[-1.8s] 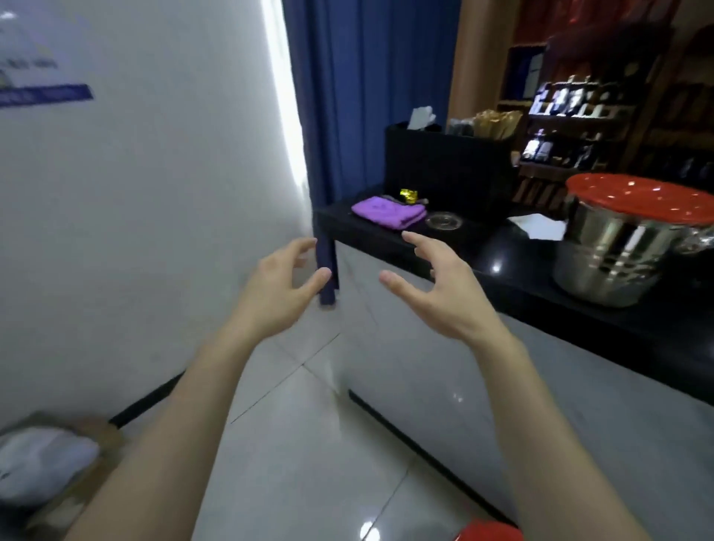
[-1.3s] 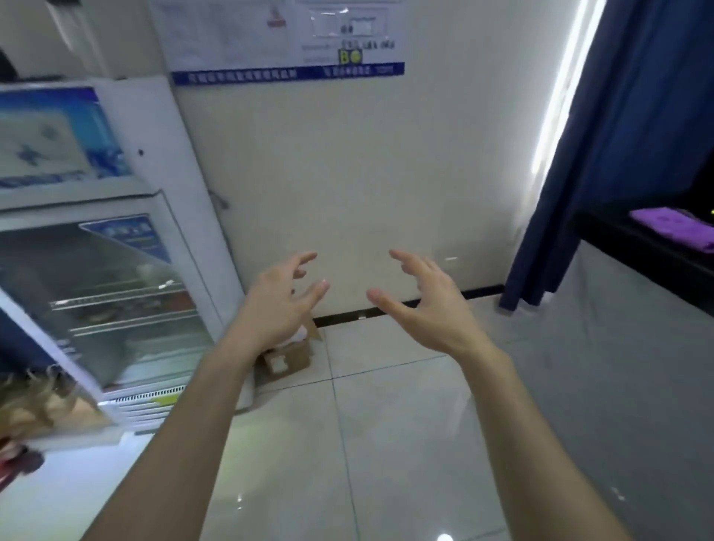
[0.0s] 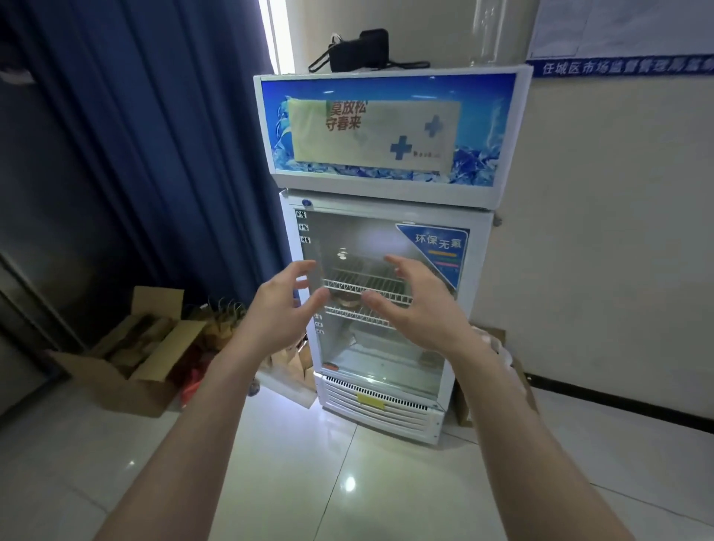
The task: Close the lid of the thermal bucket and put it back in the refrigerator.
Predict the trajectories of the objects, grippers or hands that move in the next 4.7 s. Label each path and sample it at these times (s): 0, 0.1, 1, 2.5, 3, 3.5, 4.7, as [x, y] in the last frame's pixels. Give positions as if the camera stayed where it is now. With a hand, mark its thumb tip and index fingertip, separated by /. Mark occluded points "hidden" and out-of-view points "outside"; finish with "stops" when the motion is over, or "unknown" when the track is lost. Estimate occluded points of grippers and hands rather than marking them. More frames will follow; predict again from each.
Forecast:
glass refrigerator door: [379, 303] [379, 303] [379, 303] [358, 315] [378, 365] [422, 399] [470, 391]
left hand: [326, 287]/[318, 263] [319, 277]/[313, 255] [287, 226]/[283, 213] [263, 255]/[264, 249] [286, 295]/[288, 290] [372, 329]/[380, 322] [678, 432]/[712, 426]
right hand: [364, 291]/[386, 252] [349, 275]/[371, 240] [294, 234]/[318, 224] [285, 238]/[293, 252] [332, 309]/[319, 316] [442, 377]/[455, 393] [682, 482]/outside

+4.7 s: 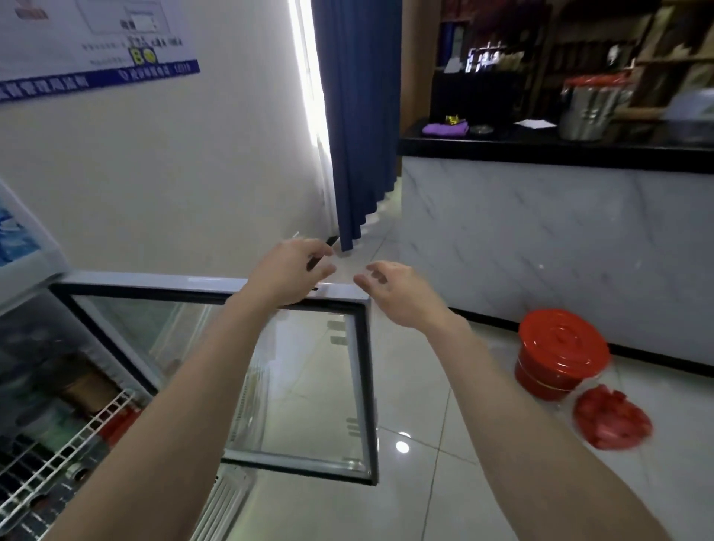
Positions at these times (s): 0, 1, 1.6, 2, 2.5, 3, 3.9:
left hand: [334, 264]/[332, 251] [579, 211]/[572, 196] [574, 156]/[568, 151] [570, 116]/[569, 111] [572, 76]/[569, 73] [580, 79]/[582, 80] [579, 82]/[575, 83]
right hand: [355, 276]/[366, 265] [648, 215]/[653, 207] [631, 150]/[642, 149] [631, 103]/[643, 102] [626, 68]/[647, 70] [609, 81]/[629, 81] [614, 83]/[625, 95]

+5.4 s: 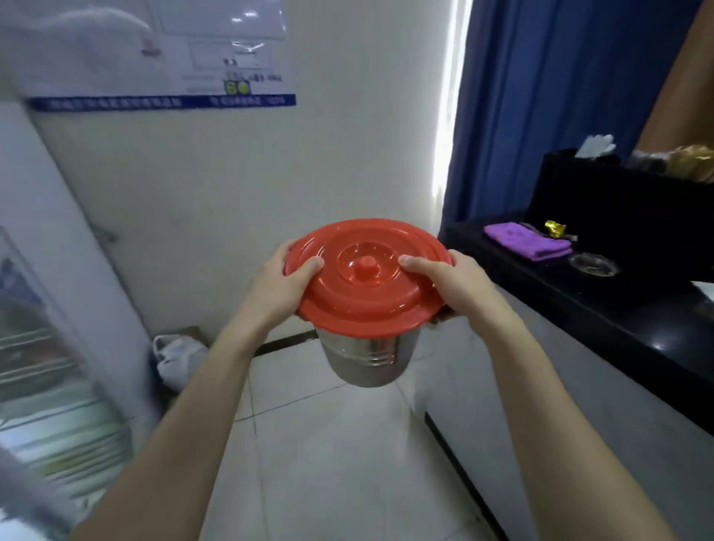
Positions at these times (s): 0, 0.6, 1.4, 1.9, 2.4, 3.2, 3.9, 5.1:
steel bucket with red lid: [367, 301] outside outside outside outside outside outside outside
left hand: [325, 252]/[316, 239] outside outside unknown
right hand: [400, 256]/[417, 264] outside/[58, 369] outside outside outside outside outside outside

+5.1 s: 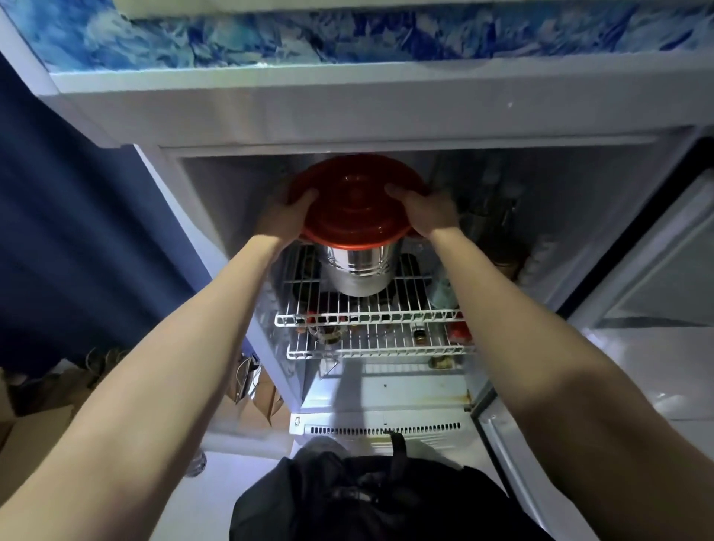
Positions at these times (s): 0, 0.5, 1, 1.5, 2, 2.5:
steel bucket with red lid: [358, 225] [361, 245] stops
left hand: [316, 190]/[305, 181] [324, 209]/[309, 195] [324, 210]/[316, 196] [328, 215]/[324, 204] [330, 205]/[322, 199] [323, 211]/[309, 200]
right hand: [388, 184]/[410, 196] [387, 203]/[405, 211] [392, 207]/[406, 188] [389, 216]/[401, 196] [388, 209]/[399, 194] [400, 212]/[412, 198]

